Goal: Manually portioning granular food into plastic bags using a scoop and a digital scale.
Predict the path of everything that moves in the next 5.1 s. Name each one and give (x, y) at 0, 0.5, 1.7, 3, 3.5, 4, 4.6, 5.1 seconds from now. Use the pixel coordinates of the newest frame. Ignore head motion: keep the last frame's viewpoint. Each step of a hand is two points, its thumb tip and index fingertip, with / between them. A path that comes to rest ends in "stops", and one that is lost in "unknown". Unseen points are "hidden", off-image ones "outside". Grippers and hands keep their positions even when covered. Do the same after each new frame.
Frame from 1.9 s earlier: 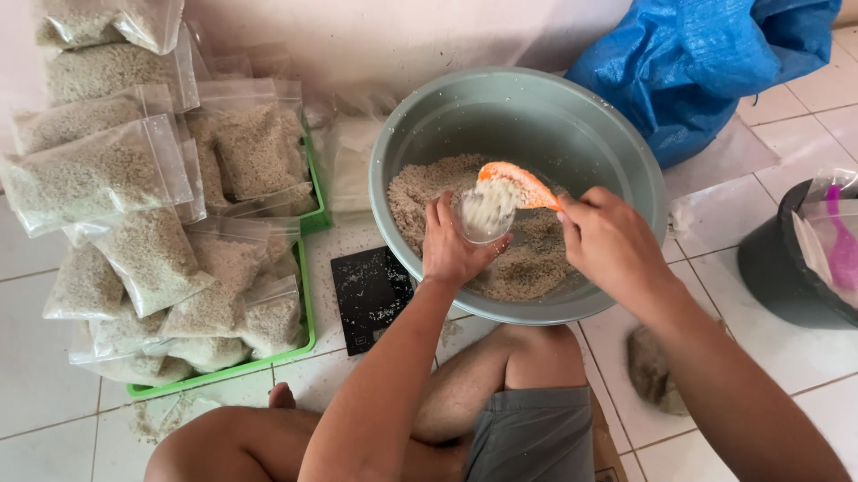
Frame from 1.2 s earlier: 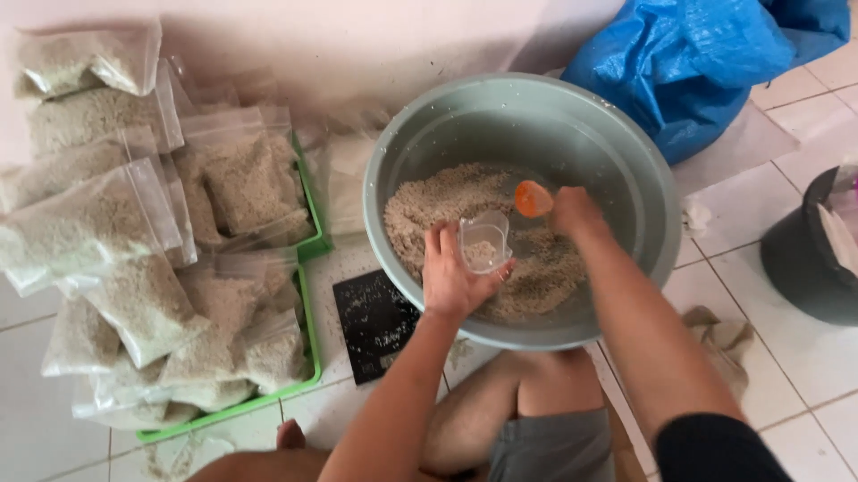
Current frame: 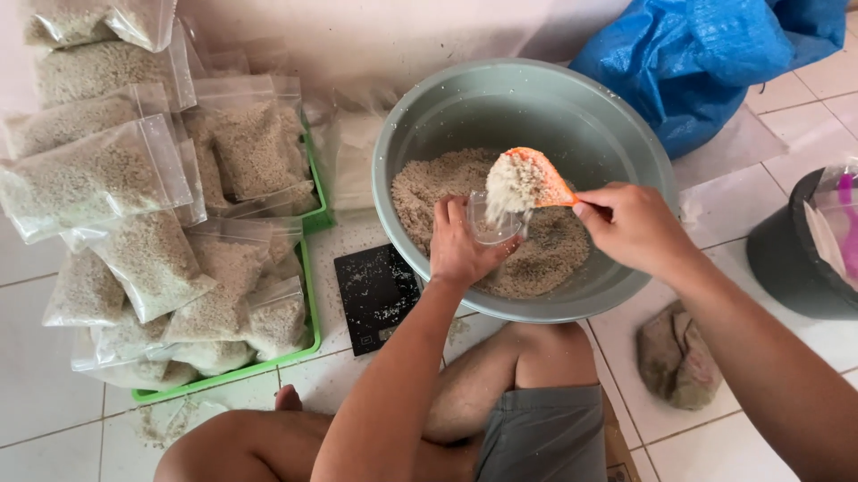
orange plastic scoop: (539, 179) (521, 184) (557, 189) (538, 228) (543, 203) (535, 188) (559, 204) (559, 252)
clear zip bag of grains: (496, 221) (492, 221) (493, 219) (495, 223) (494, 224) (499, 226) (500, 226) (515, 234)
left hand: (522, 245)/(468, 204) (520, 244)/(465, 203) (518, 241)/(464, 200) (519, 245)/(471, 206) (519, 246)/(472, 208) (523, 247)/(474, 207) (526, 250)/(476, 210) (524, 267)/(495, 218)
right hand: (582, 209)/(574, 200) (577, 212)/(571, 199) (603, 217)/(597, 211) (566, 244)/(569, 248) (577, 222)/(570, 225) (584, 217)/(576, 204) (597, 232)/(596, 235) (535, 263)/(545, 238)

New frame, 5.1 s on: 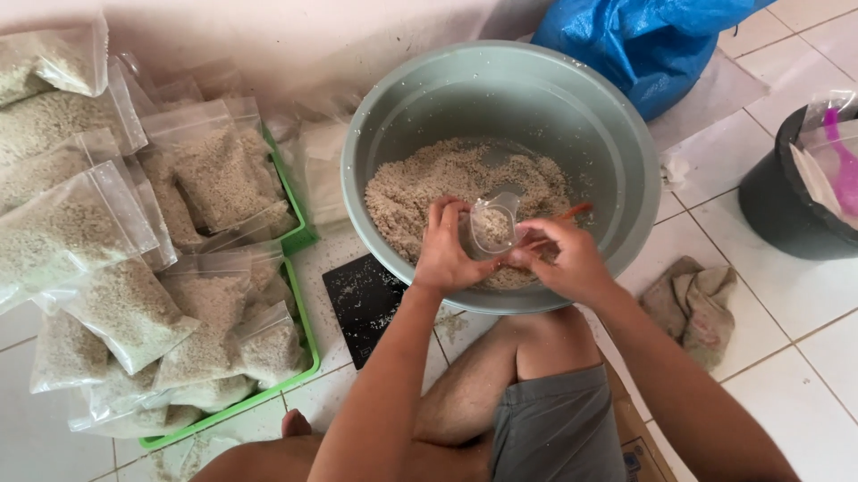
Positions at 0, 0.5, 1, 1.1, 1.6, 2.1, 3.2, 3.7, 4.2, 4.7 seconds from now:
orange plastic scoop: (539, 240) (517, 243) stops
clear zip bag of grains: (491, 228) (495, 238) (494, 239) (496, 240) (499, 222) (300, 269) (330, 292) (331, 287) (332, 293) (337, 291)
left hand: (505, 261)/(470, 213) (458, 221)/(460, 222) (456, 237)/(456, 203) (470, 242)/(467, 208) (472, 217)/(468, 215) (270, 261)/(259, 261) (339, 314)/(306, 267) (344, 312)/(297, 247) (339, 308)/(296, 247) (341, 302)/(305, 251)
right hand: (514, 256)/(522, 228) (530, 232)/(536, 233) (518, 229)/(523, 229) (522, 227)/(529, 227) (539, 208)/(536, 212) (352, 218)/(357, 224) (362, 293)/(357, 267) (357, 305)/(356, 265) (362, 296)/(333, 249) (367, 283)/(346, 256)

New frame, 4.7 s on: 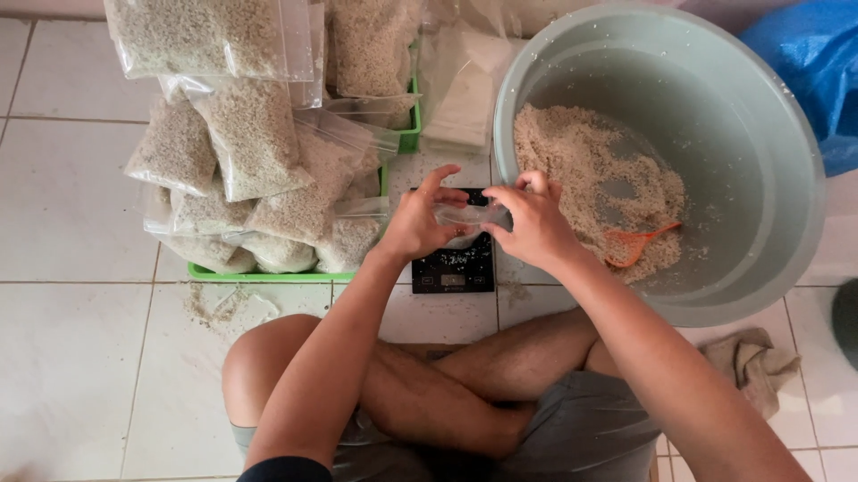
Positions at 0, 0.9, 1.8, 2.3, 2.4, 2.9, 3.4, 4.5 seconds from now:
left hand: (468, 234)/(459, 168) (454, 222)/(444, 181) (437, 210)/(426, 181) (439, 218)/(440, 187) (442, 221)/(444, 186) (438, 210)/(441, 188) (440, 215)/(433, 185) (445, 210)/(444, 210)
right hand: (488, 228)/(485, 193) (469, 226)/(474, 194) (473, 221)/(474, 207) (474, 221)/(476, 218) stops

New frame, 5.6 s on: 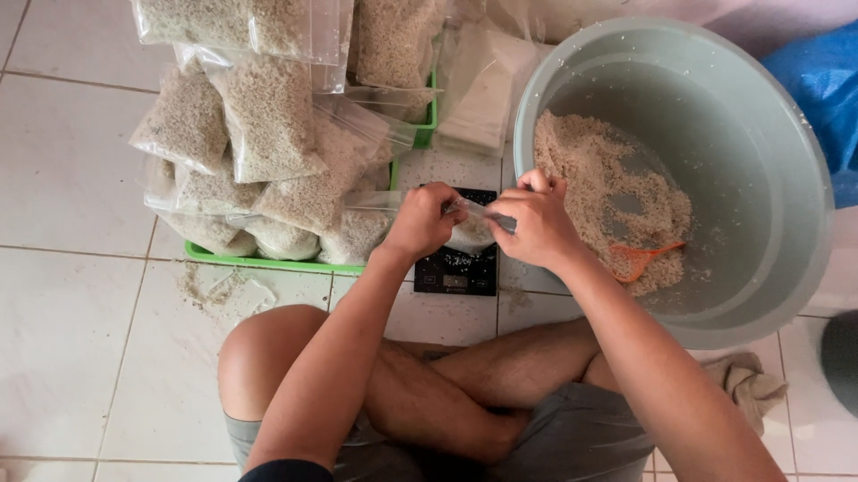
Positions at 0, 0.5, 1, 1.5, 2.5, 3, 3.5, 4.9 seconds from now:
left hand: (464, 219)/(458, 212) (469, 221)/(464, 214) (478, 224)/(470, 195) (467, 222)/(470, 184) (458, 210)/(465, 184) (456, 214)/(457, 192) (460, 214)/(469, 193) (446, 216)/(447, 182)
right hand: (489, 224)/(491, 220) (491, 223)/(492, 221) (491, 225)/(493, 223) (496, 226)/(494, 215) (492, 224)/(492, 197) stops

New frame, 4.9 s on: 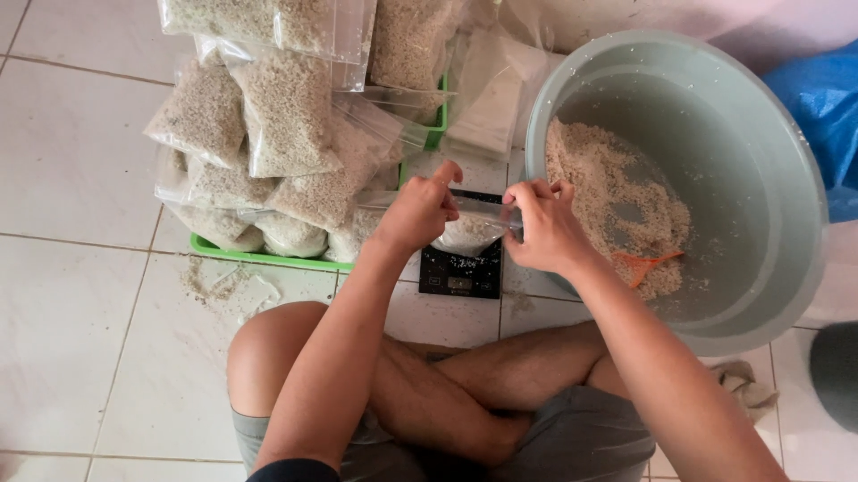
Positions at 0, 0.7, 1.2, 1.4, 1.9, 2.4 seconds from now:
clear zip bag of grains: (469, 228) (472, 232) (478, 245) (482, 241) (487, 242) (494, 247)
left hand: (457, 218)/(461, 184) (458, 225)/(461, 204) (451, 233)/(463, 223) (452, 232)/(466, 223) (454, 236)/(470, 224) (479, 242)/(486, 234)
right hand: (509, 231)/(509, 203) (506, 237)/(512, 198) (606, 196)/(621, 187) (659, 229)/(663, 220) (662, 267)/(678, 216) (582, 293)/(607, 273)

